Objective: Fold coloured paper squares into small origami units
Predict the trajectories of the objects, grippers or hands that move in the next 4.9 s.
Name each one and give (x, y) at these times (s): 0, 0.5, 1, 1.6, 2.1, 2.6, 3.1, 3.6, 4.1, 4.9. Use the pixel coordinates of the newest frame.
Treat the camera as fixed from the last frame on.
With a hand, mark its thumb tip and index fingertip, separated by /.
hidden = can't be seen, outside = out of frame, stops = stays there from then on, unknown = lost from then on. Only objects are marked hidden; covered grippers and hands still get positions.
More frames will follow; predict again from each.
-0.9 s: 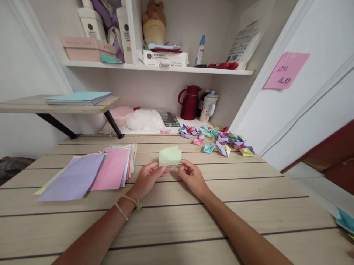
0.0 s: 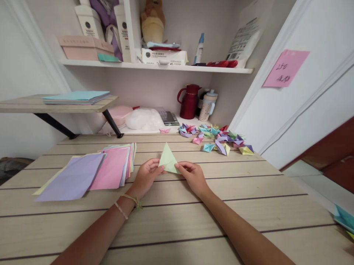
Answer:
light green origami paper: (168, 160) (169, 165) (172, 168) (174, 170) (168, 176) (172, 168) (173, 171) (171, 170) (169, 170) (167, 168)
left hand: (165, 168)/(164, 160) (164, 167)/(165, 166) (166, 168)/(167, 168) (166, 168)/(168, 166) (165, 168)/(161, 158) (167, 178)/(165, 164) (168, 175)/(167, 169) (164, 167)/(162, 165) (169, 176)/(166, 165) (166, 170)/(167, 168)
right hand: (177, 166)/(174, 167) (178, 168)/(174, 169) (176, 169)/(176, 171) (175, 174)/(171, 165) (176, 176)/(170, 169) (180, 170)/(177, 162) (178, 167)/(177, 167) (182, 164)/(179, 162) (181, 167)/(176, 169) (175, 170)/(169, 169)

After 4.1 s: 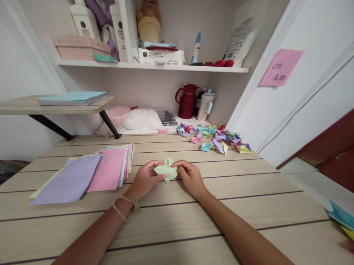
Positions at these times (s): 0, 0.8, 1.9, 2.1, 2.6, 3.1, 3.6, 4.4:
left hand: (167, 176)/(164, 165) (164, 170)/(165, 168) (164, 171)/(165, 159) (167, 174)/(170, 159) (165, 173)/(163, 156) (166, 172)/(167, 164) (165, 170)/(164, 165) (162, 166)/(164, 165)
right hand: (179, 167)/(174, 169) (173, 170)/(167, 169) (175, 169)/(169, 164) (173, 174)/(170, 160) (177, 172)/(168, 162) (174, 170)/(168, 163) (171, 173)/(167, 165) (171, 173)/(169, 166)

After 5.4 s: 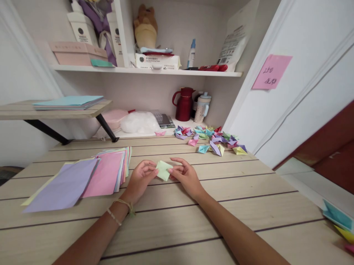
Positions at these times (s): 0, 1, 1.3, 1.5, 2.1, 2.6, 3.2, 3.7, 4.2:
light green origami paper: (164, 170) (165, 172) (161, 170) (163, 173) (164, 174) (167, 178) (165, 174) (162, 178) (162, 174)
left hand: (158, 171)/(155, 166) (163, 176)/(164, 173) (161, 174)/(162, 175) (162, 176)/(163, 174) (161, 172)/(161, 171) (162, 175)/(163, 173) (164, 176)/(165, 175) (162, 175)/(165, 176) (159, 170)/(161, 165)
right hand: (171, 171)/(171, 160) (167, 176)/(167, 172) (168, 175)/(166, 177) (169, 173)/(166, 173) (169, 177)/(165, 170) (168, 180)/(163, 171) (170, 178)/(163, 170) (169, 178)/(166, 177) (168, 176)/(166, 176)

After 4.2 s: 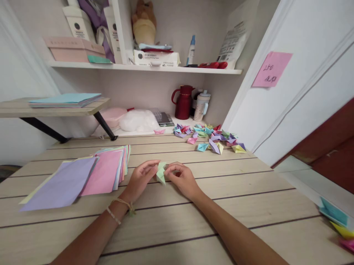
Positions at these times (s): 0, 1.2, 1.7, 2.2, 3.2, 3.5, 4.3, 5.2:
light green origami paper: (161, 172) (159, 163) (193, 143) stops
purple origami paper: (62, 183) (62, 183) (62, 183) (62, 183) (99, 158) (157, 170) (157, 163) (159, 161)
left hand: (158, 168)/(160, 163) (159, 170)/(155, 159) (162, 174)/(159, 162) (164, 179)/(166, 176) (161, 174)/(163, 169) (158, 174)/(147, 152) (152, 164)/(143, 156) (151, 163)/(144, 153)
right hand: (167, 174)/(165, 174) (166, 175)/(164, 170) (185, 160)/(190, 146) (99, 191)/(90, 181) (127, 157)/(126, 153) (182, 170)/(173, 165) (175, 163)/(177, 151) (172, 172)/(166, 162)

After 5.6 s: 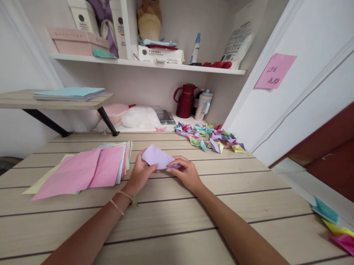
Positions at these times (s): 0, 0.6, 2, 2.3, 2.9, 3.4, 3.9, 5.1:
purple origami paper: (159, 158) (162, 154) (164, 155) (164, 158) (168, 163) (168, 164) (167, 171) (167, 166)
left hand: (159, 164)/(148, 148) (163, 166)/(165, 169) (162, 164)/(161, 157) (161, 163)/(162, 163) (161, 165)/(163, 164) (162, 166)/(163, 164) (160, 163)/(162, 158) (160, 162)/(161, 160)
right hand: (169, 171)/(168, 167) (170, 167)/(170, 166) (171, 164)/(170, 165) stops

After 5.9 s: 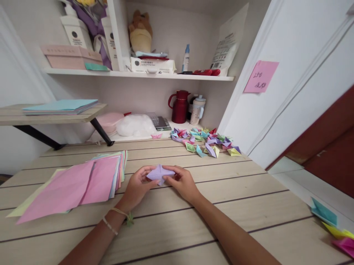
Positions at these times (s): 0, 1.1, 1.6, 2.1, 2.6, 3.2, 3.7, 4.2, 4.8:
purple origami paper: (160, 174) (162, 177) (163, 175) (165, 178) (160, 183) (166, 182) (161, 186) (160, 179) (156, 174)
left hand: (160, 181)/(157, 170) (158, 176)/(159, 172) (152, 171)/(157, 167) (163, 200)/(161, 171) (163, 188)/(164, 174) (159, 181)/(161, 176) (158, 178)/(156, 175) (156, 177)/(152, 169) (152, 172)/(148, 168)
right hand: (165, 179)/(163, 168) (167, 180)/(162, 173) (174, 174)/(166, 169) (172, 175)/(166, 170) (168, 178)/(166, 174) (165, 183)/(162, 177) (164, 187)/(164, 178) (165, 185)/(163, 179) (166, 180)/(164, 177)

